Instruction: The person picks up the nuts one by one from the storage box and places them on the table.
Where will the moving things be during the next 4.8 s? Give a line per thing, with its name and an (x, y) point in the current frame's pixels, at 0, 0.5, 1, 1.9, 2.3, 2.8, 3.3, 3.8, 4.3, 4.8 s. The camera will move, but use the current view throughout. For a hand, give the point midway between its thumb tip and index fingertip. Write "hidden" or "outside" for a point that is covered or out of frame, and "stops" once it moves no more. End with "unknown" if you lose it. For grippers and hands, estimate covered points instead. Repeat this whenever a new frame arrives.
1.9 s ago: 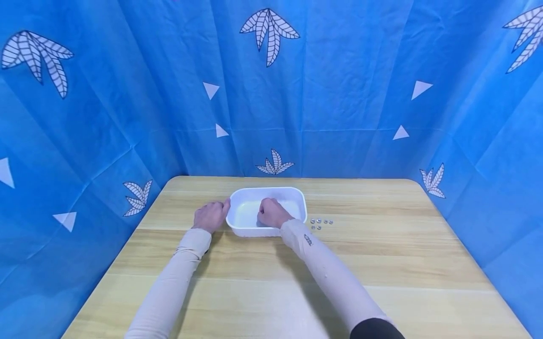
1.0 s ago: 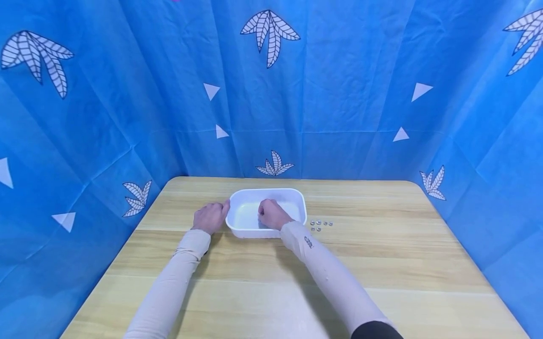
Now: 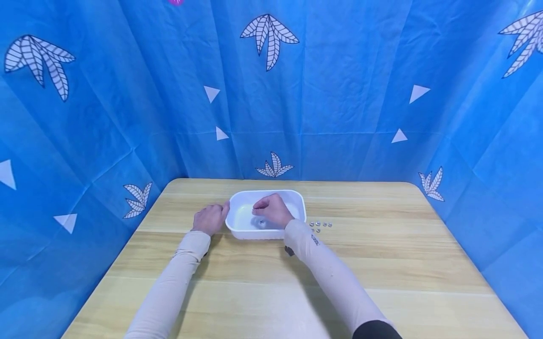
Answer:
small silver metal nut: (253, 212) (253, 210) (255, 209) (294, 202) (310, 208) (320, 222) (322, 229) stops
right hand: (248, 211) (249, 209) (251, 207) (291, 200) (307, 207) (318, 219) (319, 229) (320, 231) (319, 231) (320, 214)

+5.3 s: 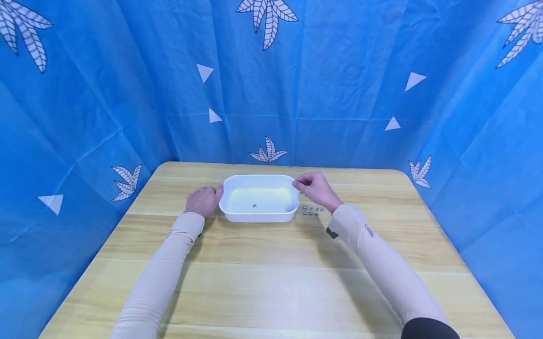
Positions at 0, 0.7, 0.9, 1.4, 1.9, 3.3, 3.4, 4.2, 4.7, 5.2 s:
right hand: (290, 184) (252, 198) (249, 203) stops

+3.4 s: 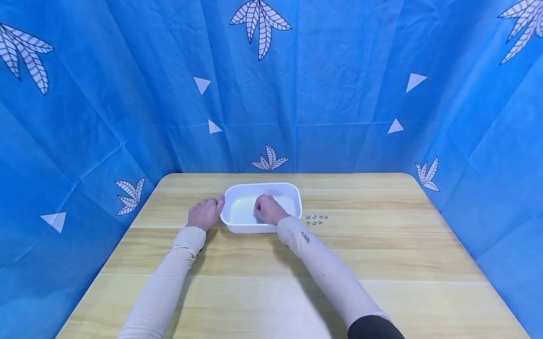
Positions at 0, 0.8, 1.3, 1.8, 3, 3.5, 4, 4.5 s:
small silver metal nut: (256, 213) (255, 213) (254, 214) (252, 212) (254, 206) (255, 205) (261, 202) (278, 196)
right hand: (249, 213) (250, 214) (249, 215) (247, 213) (249, 207) (250, 206) (256, 202) (274, 196)

